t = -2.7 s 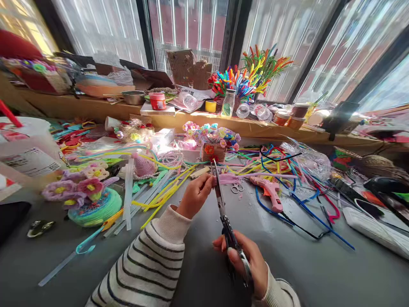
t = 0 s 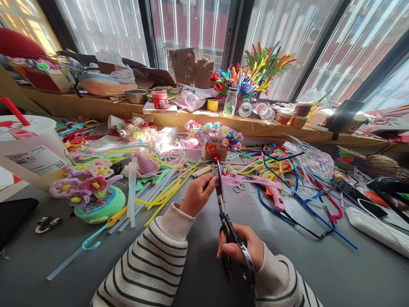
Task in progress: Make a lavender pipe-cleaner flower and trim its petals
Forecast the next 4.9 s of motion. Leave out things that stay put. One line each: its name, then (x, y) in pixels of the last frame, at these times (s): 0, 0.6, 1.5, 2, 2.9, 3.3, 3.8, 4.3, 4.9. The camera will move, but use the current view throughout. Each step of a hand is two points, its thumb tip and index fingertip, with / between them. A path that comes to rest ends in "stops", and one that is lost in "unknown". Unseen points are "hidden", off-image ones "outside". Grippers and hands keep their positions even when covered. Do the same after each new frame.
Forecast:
black-handled scissors: (226, 223) (226, 224) (231, 223) (230, 223) (238, 219) (231, 238) (220, 235) stops
lavender pipe-cleaner flower: (228, 180) (225, 178) (226, 178) (226, 179) (221, 200) (221, 200) (221, 200) (221, 200) (222, 187)
left hand: (216, 180)/(213, 190) (214, 178)/(210, 188) (218, 181)/(215, 189) (215, 179)/(209, 190) (204, 169)/(203, 181) (190, 163)/(192, 164) (198, 164)/(198, 166) (201, 167)/(199, 169) (197, 162)/(199, 160)
right hand: (222, 250)/(224, 249) (215, 247)/(227, 246) (223, 246)/(233, 247) (233, 248)/(233, 250) (228, 232)/(236, 241) (232, 261)/(244, 268) (220, 269)/(229, 260) (230, 182)/(226, 179) (230, 181)/(224, 180)

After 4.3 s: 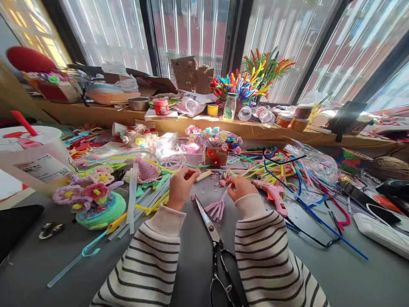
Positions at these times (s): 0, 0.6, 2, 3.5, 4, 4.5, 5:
black-handled scissors: (217, 245) (217, 245) (217, 245) (217, 245) (217, 242) (208, 243) (197, 243)
lavender pipe-cleaner flower: (219, 206) (221, 193) (230, 184) (200, 151) (193, 158) (194, 153) (219, 167)
left hand: (201, 172)/(199, 174) (197, 167)/(199, 165) (231, 175)/(238, 173) (199, 161)/(204, 162) (192, 160)/(198, 162) (197, 163)/(199, 158) (220, 181)/(221, 183)
right hand: (231, 187)/(226, 184) (230, 186)/(225, 184) (233, 180)/(226, 175) (216, 198)/(221, 205) (220, 281)/(226, 266) unknown

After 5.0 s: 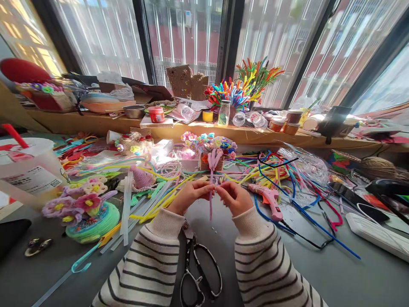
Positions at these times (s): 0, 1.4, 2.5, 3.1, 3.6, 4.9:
lavender pipe-cleaner flower: (212, 175) (215, 191) (213, 192) (217, 191) stops
left hand: (214, 188)/(217, 190) (223, 192)/(223, 189) (218, 186)/(217, 188) (217, 184)/(219, 188) (216, 183)/(214, 187) (213, 184)/(213, 184)
right hand: (215, 192)/(217, 195) (222, 184)/(224, 187) (216, 191)/(215, 197) (216, 191)/(219, 197) (220, 187)/(222, 194) (217, 189)/(220, 195)

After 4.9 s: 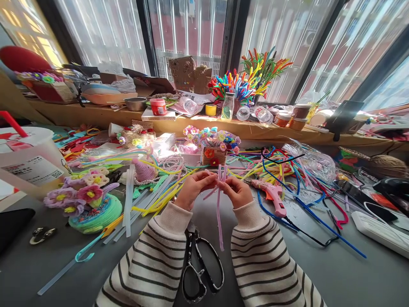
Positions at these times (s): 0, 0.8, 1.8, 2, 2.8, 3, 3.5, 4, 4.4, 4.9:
left hand: (216, 177)/(215, 177) (223, 188)/(224, 184) (217, 183)/(218, 183) (217, 184)/(218, 183) (223, 187)/(223, 186) (221, 185)/(221, 186) (221, 185)/(221, 187) (214, 179)/(215, 180) (222, 187)/(220, 192) (216, 179)/(216, 182)
right hand: (220, 183)/(222, 189) (223, 179)/(224, 185) (215, 188)/(215, 193) (216, 187)/(218, 192) (225, 179)/(225, 183) (222, 181)/(223, 184) (222, 181)/(224, 186) (226, 182)/(226, 185) (239, 174)/(230, 179) (238, 173)/(230, 179)

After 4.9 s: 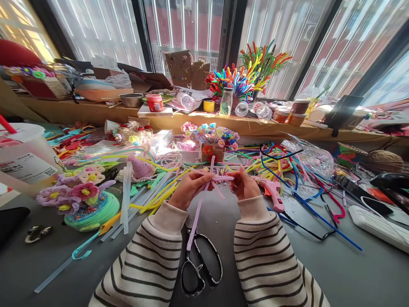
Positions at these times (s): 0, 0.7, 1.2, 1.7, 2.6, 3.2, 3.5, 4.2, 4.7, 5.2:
lavender pipe-cleaner flower: (212, 180) (220, 207) (211, 179) (215, 184) (216, 182) (211, 179) (210, 177) (207, 175) (213, 182) (208, 178)
left hand: (214, 176)/(214, 179) (225, 203)/(223, 210) (213, 177)/(213, 176) (220, 185)/(220, 186) (219, 184)/(219, 185) (211, 175)/(211, 175) (211, 174)/(211, 175) (208, 172)/(206, 174) (219, 182)/(214, 182) (208, 174)/(207, 173)
right hand: (236, 169)/(229, 176) (223, 189)/(225, 193) (229, 173)/(225, 180) (225, 179)/(225, 177) (228, 175)/(228, 178) (220, 182)/(219, 177) (218, 183)/(215, 179) (223, 187)/(214, 183) (224, 176)/(224, 180) (214, 184)/(216, 180)

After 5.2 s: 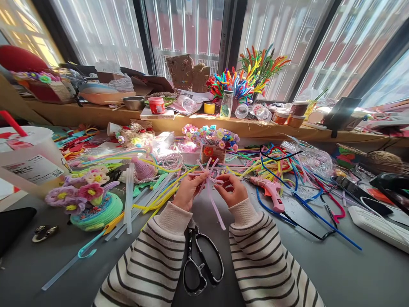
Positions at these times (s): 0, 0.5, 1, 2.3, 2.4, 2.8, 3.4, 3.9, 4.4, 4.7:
lavender pipe-cleaner flower: (210, 179) (214, 181) (216, 180) (212, 182) (212, 182) (212, 183) (216, 182) (216, 184) (215, 182) (216, 179)
left hand: (210, 175)/(208, 174) (212, 175)/(212, 176) (213, 178)/(213, 177) (213, 178)/(207, 172) (213, 178)/(207, 173) (213, 177)/(210, 176) (215, 181)/(210, 175) (217, 183)/(215, 175) (215, 181)/(212, 174) (214, 180)/(210, 176)
right hand: (215, 184)/(217, 181) (220, 181)/(220, 180) (226, 177)/(224, 178) (219, 185)/(213, 182) (219, 184)/(215, 182) (219, 185)/(214, 185) (220, 180)/(221, 183) (222, 179)/(219, 183) unknown

